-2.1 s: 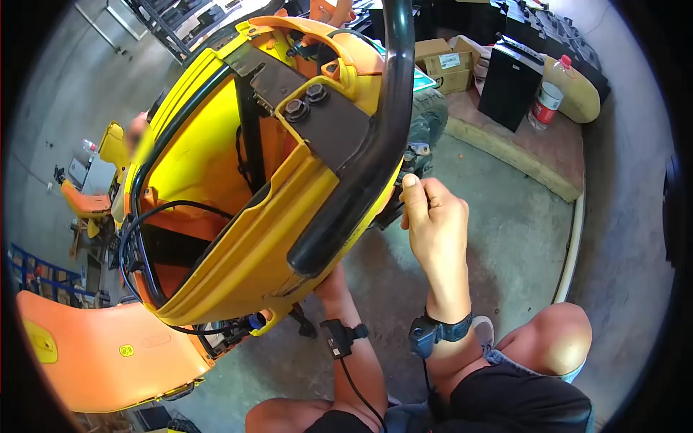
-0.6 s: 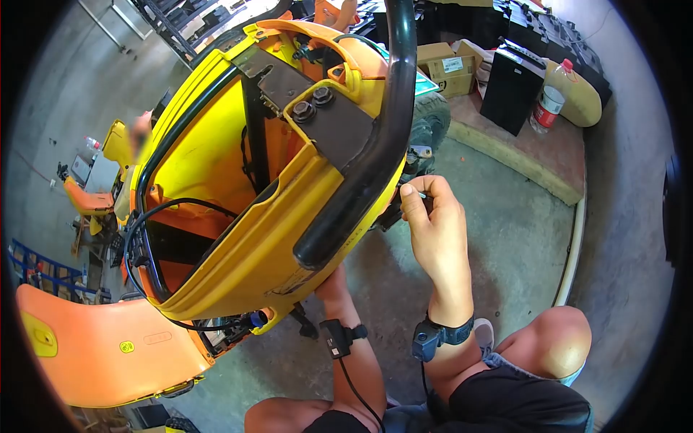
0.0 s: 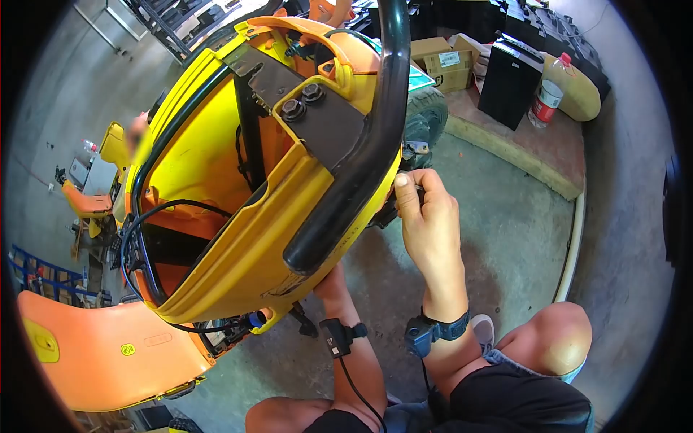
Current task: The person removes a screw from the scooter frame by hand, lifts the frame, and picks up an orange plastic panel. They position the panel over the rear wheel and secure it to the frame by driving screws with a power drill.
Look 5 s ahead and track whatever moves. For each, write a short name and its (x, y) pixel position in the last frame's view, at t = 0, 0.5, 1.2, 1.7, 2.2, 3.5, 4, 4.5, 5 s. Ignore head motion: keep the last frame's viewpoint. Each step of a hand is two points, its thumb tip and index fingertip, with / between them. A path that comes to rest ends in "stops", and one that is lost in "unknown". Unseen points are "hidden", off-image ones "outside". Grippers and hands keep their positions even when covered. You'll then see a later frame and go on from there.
small metal screw: (413, 190) (413, 188) (418, 188) (417, 189) (415, 186) (420, 190) (414, 188) (425, 192) (432, 189)
right hand: (402, 180)/(406, 186) (401, 183)/(405, 188) (406, 185)/(408, 184) (401, 180)/(405, 189) (407, 180)/(411, 178) (405, 180)/(405, 186) (408, 183)/(409, 182) (406, 181)/(405, 183) (416, 177)/(412, 181)

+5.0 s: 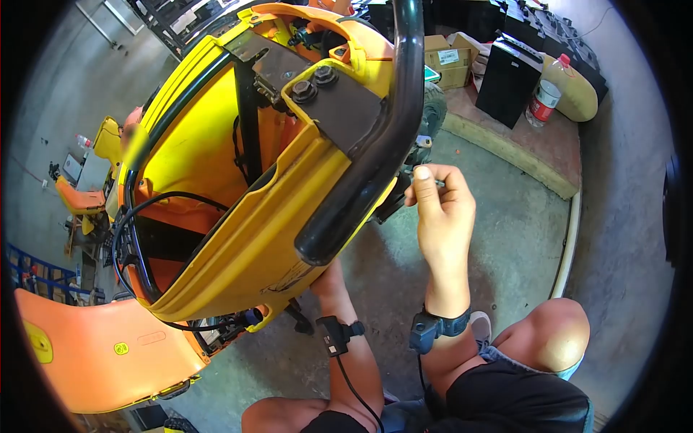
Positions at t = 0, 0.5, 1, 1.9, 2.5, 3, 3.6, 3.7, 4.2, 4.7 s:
small metal screw: (436, 183) (423, 182) (420, 191) (410, 183) (404, 177) (437, 187) (425, 176) (425, 178) (411, 179) (413, 178)
right hand: (420, 170)/(416, 174) (438, 168)/(416, 177) (431, 186)/(415, 177) (410, 176)/(392, 195) (415, 175)/(402, 174) (429, 177)/(433, 152) (437, 174)/(424, 168) (440, 174)/(422, 170) (426, 176)/(417, 170) (428, 178)/(421, 168)

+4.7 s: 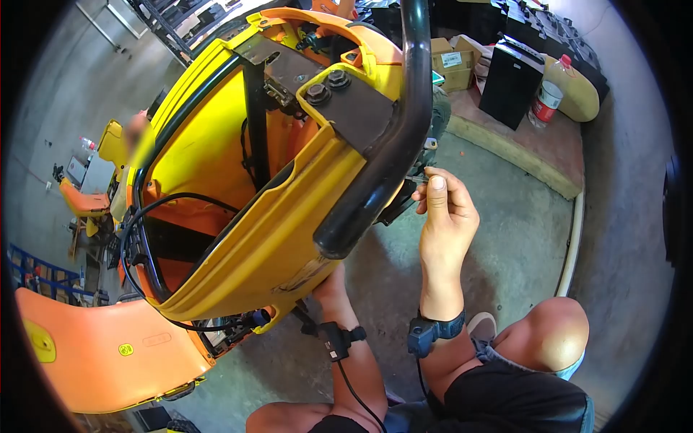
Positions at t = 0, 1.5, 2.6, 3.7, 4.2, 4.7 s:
yellow and orange scooter: (252, 218) (117, 257) (72, 185) hidden hidden hidden
small metal screw: (420, 179) (488, 238) hidden hidden hidden hidden
left hand: (300, 257)/(305, 238) (299, 265)/(304, 246) (411, 372)/(425, 384) unknown
right hand: (435, 178)/(427, 169) (540, 220)/(493, 213) (199, 152)/(193, 129) (184, 165)/(204, 156) (189, 164)/(211, 156) (188, 170)/(207, 163)

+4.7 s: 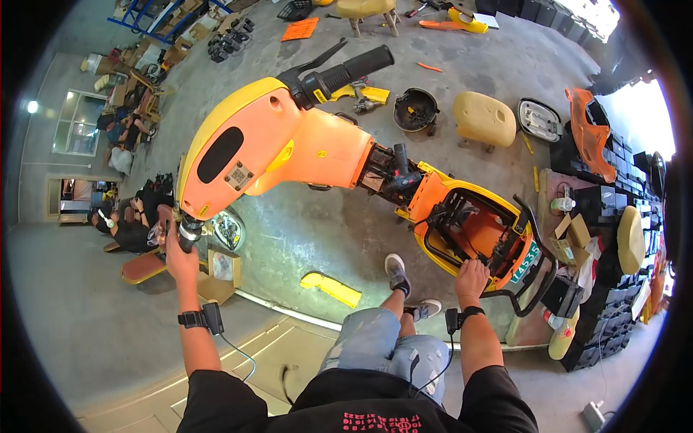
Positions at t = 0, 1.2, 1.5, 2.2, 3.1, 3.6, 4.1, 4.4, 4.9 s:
yellow and orange scooter: (390, 179) (358, 187) (392, 188) (481, 225) (467, 181) (416, 202) (405, 160) (405, 190) (414, 223)
left hand: (189, 247)/(172, 222) (173, 228)/(161, 204) (181, 227)/(160, 206) (485, 271)/(468, 262) (550, 272)/(538, 273) (555, 273)/(542, 274) (530, 272)/(528, 279) (528, 277)/(531, 287) (512, 288)/(521, 289)
right hand: (467, 261)/(469, 265) (464, 261)/(468, 266) (483, 325)/(484, 327) (515, 389)/(510, 391) (613, 312)/(608, 320) (629, 246)/(628, 247) (521, 102)/(526, 107) (457, 130)/(460, 127) (439, 217)/(423, 208)

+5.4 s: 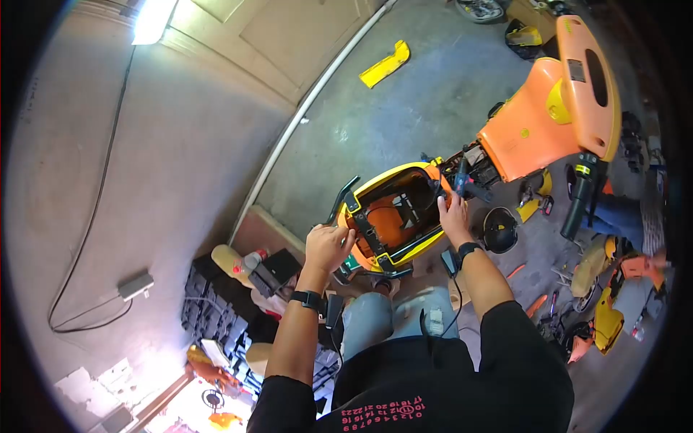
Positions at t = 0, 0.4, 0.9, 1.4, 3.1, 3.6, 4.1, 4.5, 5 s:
yellow and orange scooter: (463, 179) (466, 200) (483, 210) (490, 167) (426, 203) (445, 212) (445, 204) (430, 211) (434, 205)
left hand: (353, 230)/(343, 240) (334, 246)/(322, 228) (340, 257)/(327, 239) (336, 255)/(330, 240) (351, 276)/(344, 274) (353, 277)/(343, 277) (380, 281)/(366, 271) (374, 272)/(363, 269) (370, 278)/(362, 267)
right hand: (442, 200)/(451, 194) (553, 263)/(535, 261) (564, 227)/(564, 229) (622, 230)/(619, 221) (431, 209)/(436, 207) (450, 239)/(454, 233) (461, 338)/(461, 331) (469, 324)/(469, 321) (465, 271)/(471, 275)

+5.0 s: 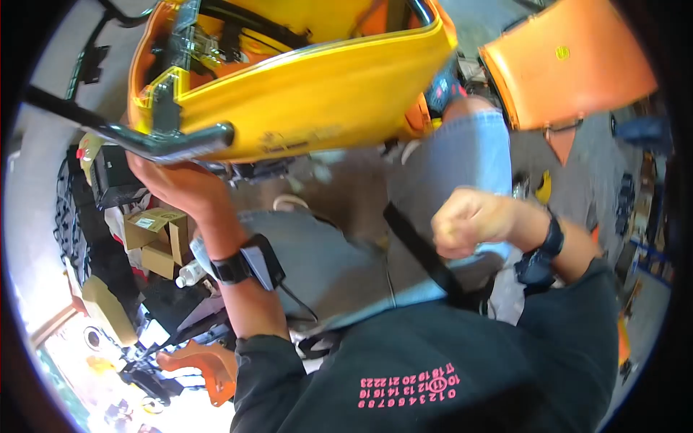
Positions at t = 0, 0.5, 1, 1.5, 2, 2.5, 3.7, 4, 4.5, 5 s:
yellow and orange scooter: (390, 87) (406, 70) (403, 72) (398, 62) (434, 80) (417, 74) stops
left hand: (136, 156)/(144, 126) (142, 142)/(134, 120) (152, 136)/(137, 129) (392, 213)/(386, 211) (424, 253)/(422, 251) (411, 255)/(412, 251) (321, 190)/(323, 178) (335, 198)/(342, 181) (184, 333)/(180, 327) (164, 340)/(142, 347)
right hand: (461, 234)/(469, 261) (518, 132)/(522, 129) (495, 68)/(494, 61) (412, 31)/(411, 19) (432, 36)/(426, 33) (426, 55)/(431, 32) (600, 244)/(595, 227) (585, 272)/(575, 270) (417, 181)/(419, 171) (403, 154)/(409, 151)

